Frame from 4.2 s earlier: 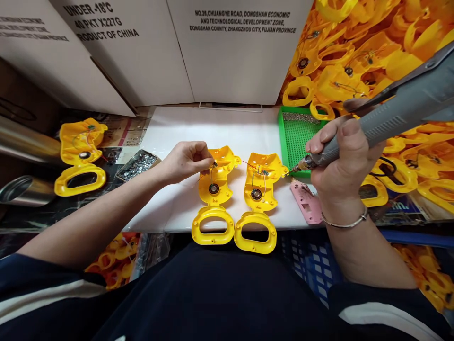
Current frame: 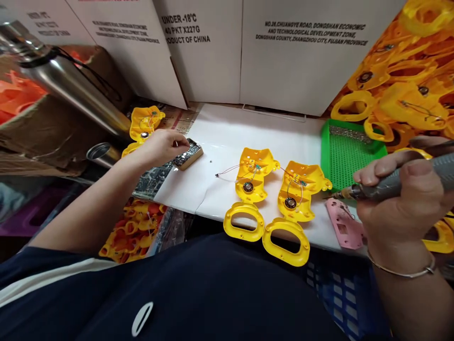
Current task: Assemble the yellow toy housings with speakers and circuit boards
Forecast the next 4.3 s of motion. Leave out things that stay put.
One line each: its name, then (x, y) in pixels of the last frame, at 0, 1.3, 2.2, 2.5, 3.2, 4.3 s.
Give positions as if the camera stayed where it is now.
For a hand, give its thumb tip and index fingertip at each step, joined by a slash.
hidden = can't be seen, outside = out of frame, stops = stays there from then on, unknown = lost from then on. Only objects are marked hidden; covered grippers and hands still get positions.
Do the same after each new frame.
gray electric screwdriver: (411, 180) (390, 176) (398, 179) (404, 178) (411, 175) (432, 149)
small metal clip: hidden hidden hidden hidden (213, 159) (259, 191)
left hand: (190, 146)/(189, 149) (186, 152)/(194, 154) (211, 155)/(214, 159) (212, 155)/(214, 160) (215, 156)/(214, 155) (260, 191)/(260, 183)
right hand: (402, 162)/(421, 149) (368, 163)/(393, 144) (380, 165)/(385, 175) (380, 164)/(400, 143) (382, 162)/(383, 172) (343, 157)/(343, 130)

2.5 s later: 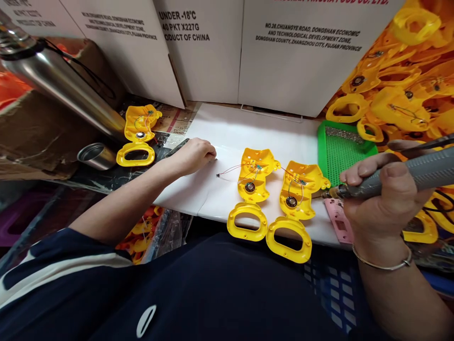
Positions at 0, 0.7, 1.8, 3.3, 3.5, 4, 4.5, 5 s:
gray electric screwdriver: (404, 178) (412, 176) (448, 156) outside outside outside outside outside
small metal clip: hidden (215, 159) (265, 192) (271, 199) (271, 200) (270, 201) (272, 201) (275, 202)
left hand: (213, 155)/(214, 160) (217, 157)/(215, 156) (266, 192)/(265, 184) (277, 203)/(270, 202) (278, 204)/(269, 203) (274, 204)/(268, 205) (276, 206)/(270, 207) (277, 206)/(277, 205)
right hand: (383, 165)/(400, 145) (386, 163)/(384, 172) (363, 161)/(357, 134) (384, 177)/(377, 143) (376, 172)/(374, 142) (383, 176)/(370, 147) (355, 175)/(353, 150) (363, 177)/(360, 153)

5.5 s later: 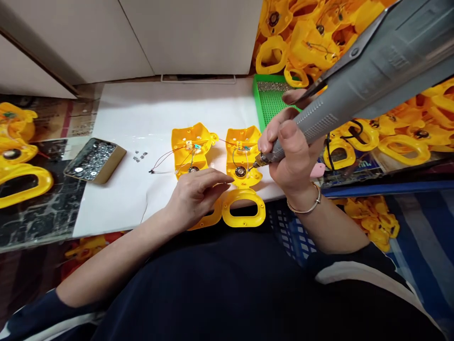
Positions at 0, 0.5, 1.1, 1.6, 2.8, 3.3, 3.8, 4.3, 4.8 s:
gray electric screwdriver: (358, 90) (350, 99) (351, 98) (333, 95) (388, 77) hidden hidden (318, 78) (306, 87)
left hand: (229, 184)/(235, 183) (232, 173)/(249, 165) (226, 176)/(232, 175) (227, 182)/(232, 182) (228, 178)/(241, 165) (231, 180)/(239, 168) (231, 181)/(238, 161) (240, 212)/(240, 193) (242, 202)/(237, 196)
right hand: (280, 125)/(286, 94) (287, 129)/(285, 111) (276, 128)/(279, 104) (262, 132)/(261, 108) (309, 113)/(302, 108) (287, 122)/(274, 88) (277, 128)/(279, 92) (244, 126)/(239, 135) (232, 128)/(239, 114)

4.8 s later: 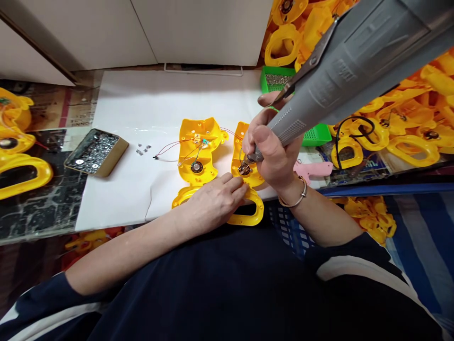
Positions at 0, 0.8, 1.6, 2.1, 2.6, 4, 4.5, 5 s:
gray electric screwdriver: (333, 81) (337, 59) (354, 73) (328, 77) (331, 74) hidden hidden hidden
left hand: (249, 201)/(243, 193) (252, 199)/(243, 193) (126, 136)/(132, 137) (143, 140)/(150, 146) (132, 135)/(141, 138) (197, 172)/(204, 148) (192, 171)/(196, 142) (203, 172)/(205, 172)
right hand: (248, 123)/(252, 109) (250, 127)/(253, 108) (306, 90)/(316, 75) (280, 90)/(292, 66) (278, 93)/(292, 65) unknown

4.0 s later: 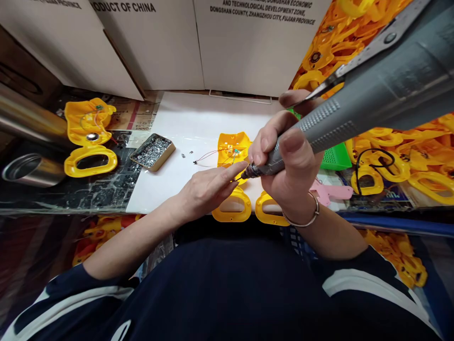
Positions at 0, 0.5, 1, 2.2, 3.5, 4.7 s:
gray electric screwdriver: (362, 102) (358, 102) (355, 106) (327, 107) (285, 117) (328, 111)
small metal clip: hidden hidden (238, 179) (228, 172) hidden (233, 177)
left hand: (235, 180)/(251, 162) (230, 179)/(240, 156) (239, 180)/(239, 181) (227, 179)/(230, 176) (226, 186)/(234, 184) (230, 181)/(232, 175)
right hand: (284, 130)/(286, 101) (296, 120)/(291, 105) (291, 122)/(295, 99) (266, 134)/(274, 114) (237, 143)/(241, 133) (279, 117)/(272, 121)

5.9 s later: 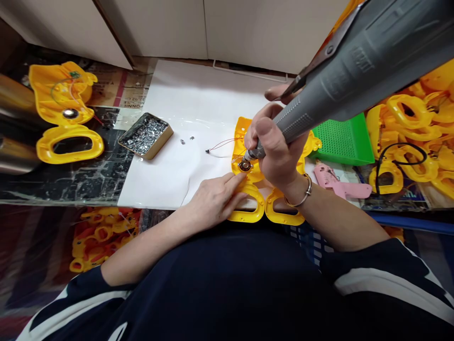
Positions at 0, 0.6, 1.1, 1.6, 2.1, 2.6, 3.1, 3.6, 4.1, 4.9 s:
gray electric screwdriver: (340, 81) (371, 60) outside outside hidden hidden hidden hidden hidden hidden
yellow toy housing with speaker and wires: (246, 170) (248, 170) (232, 174) stops
yellow toy housing with speaker and wires: (287, 178) (287, 178) (287, 178) (287, 178) (287, 178) (290, 180) (302, 184) (301, 185) (303, 184) (290, 181)
left hand: (246, 194)/(248, 175) (245, 193)/(249, 176) (234, 197)/(232, 178) (235, 137)/(232, 136) (248, 132)/(246, 128) (269, 134)/(262, 136) (287, 159)/(291, 157) (290, 169)/(290, 172) (311, 182)/(300, 181) (276, 198)/(290, 181)
right hand: (257, 117)/(267, 96) (258, 119)/(262, 105) outside outside outside (346, 165)/(354, 161) (350, 156)/(342, 151) (315, 178)/(313, 184) (307, 173)/(302, 175) (292, 181)/(289, 184)

